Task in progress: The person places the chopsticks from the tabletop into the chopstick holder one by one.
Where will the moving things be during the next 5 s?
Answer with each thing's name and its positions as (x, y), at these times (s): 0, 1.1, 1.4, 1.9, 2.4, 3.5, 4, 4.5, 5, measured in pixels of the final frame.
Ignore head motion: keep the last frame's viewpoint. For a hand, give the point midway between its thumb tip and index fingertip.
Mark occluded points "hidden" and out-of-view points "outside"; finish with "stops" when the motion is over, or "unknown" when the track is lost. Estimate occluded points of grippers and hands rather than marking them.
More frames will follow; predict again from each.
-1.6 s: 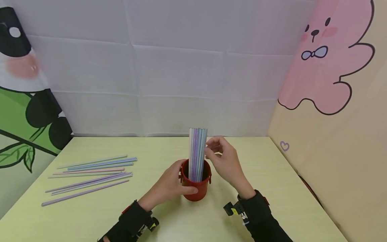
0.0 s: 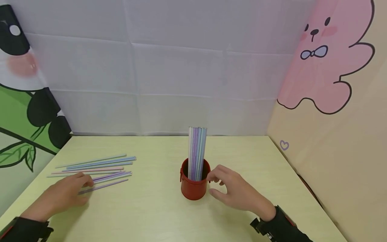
purple chopstick: (85, 192) (105, 196) (127, 199) (163, 198) (186, 195) (198, 178) (198, 143) (205, 132) (199, 143)
left hand: (85, 193) (99, 196) (120, 199) (156, 197) (175, 194) (167, 154) (173, 159) (187, 169) (189, 171)
right hand: (203, 185) (204, 188) (201, 190) (191, 194) (186, 194) (201, 179) (199, 154) (198, 140) (193, 147)

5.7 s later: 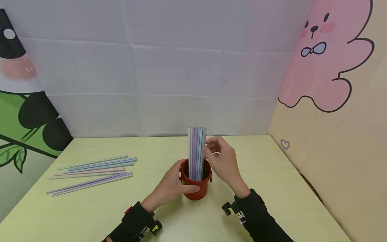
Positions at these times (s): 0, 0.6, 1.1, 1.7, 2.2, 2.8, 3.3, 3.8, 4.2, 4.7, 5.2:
pale green chopstick: (93, 186) (93, 186) (93, 186) (90, 186) (93, 187) (108, 182) (140, 164) (171, 138) (184, 136) (190, 152) hidden
left hand: (190, 172) (165, 165) (123, 172) (108, 182) (110, 183) (120, 175) (144, 151) (166, 125) (178, 122) (182, 132) (172, 135)
right hand: (200, 146) (208, 152) (192, 166) (187, 170) stops

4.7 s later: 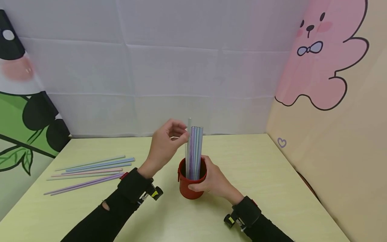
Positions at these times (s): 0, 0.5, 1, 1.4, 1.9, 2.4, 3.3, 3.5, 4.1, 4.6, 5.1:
purple chopstick: (91, 185) (91, 185) (91, 185) (91, 185) (91, 185) (92, 185) (108, 178) (122, 169) (161, 136) (181, 127) (191, 145)
left hand: (181, 132) (171, 135) (146, 143) (128, 159) (114, 176) (110, 179) (121, 170) (131, 160) (156, 125) (171, 114) (183, 129)

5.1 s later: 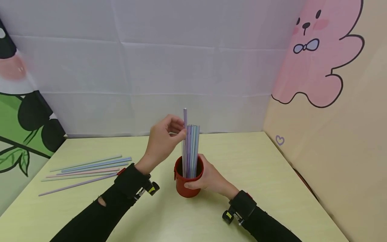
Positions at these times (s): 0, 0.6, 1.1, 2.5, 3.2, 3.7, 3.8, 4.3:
purple chopstick: (79, 184) (79, 184) (79, 184) (81, 184) (84, 189) (104, 169) (110, 168) (145, 157)
left hand: (180, 128) (175, 132) (150, 136) (102, 179) (102, 182) (118, 163) (123, 159) (149, 145)

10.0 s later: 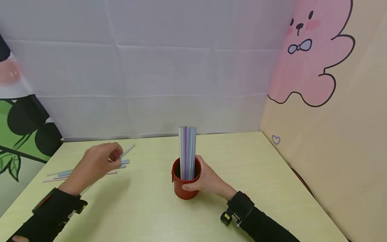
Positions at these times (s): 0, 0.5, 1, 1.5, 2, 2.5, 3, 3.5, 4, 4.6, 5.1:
pale green chopstick: (106, 171) (144, 143) (167, 128) (177, 139) (178, 156) hidden hidden hidden hidden hidden hidden
pink chopstick: (80, 177) (80, 177) (80, 177) (80, 177) (80, 177) (80, 177) (80, 177) (80, 177) (80, 177) (79, 179) (87, 186)
left hand: (117, 159) (141, 128) (159, 112) (169, 122) (169, 130) (159, 128) (135, 132) (119, 148) (110, 165) (100, 176) (103, 176)

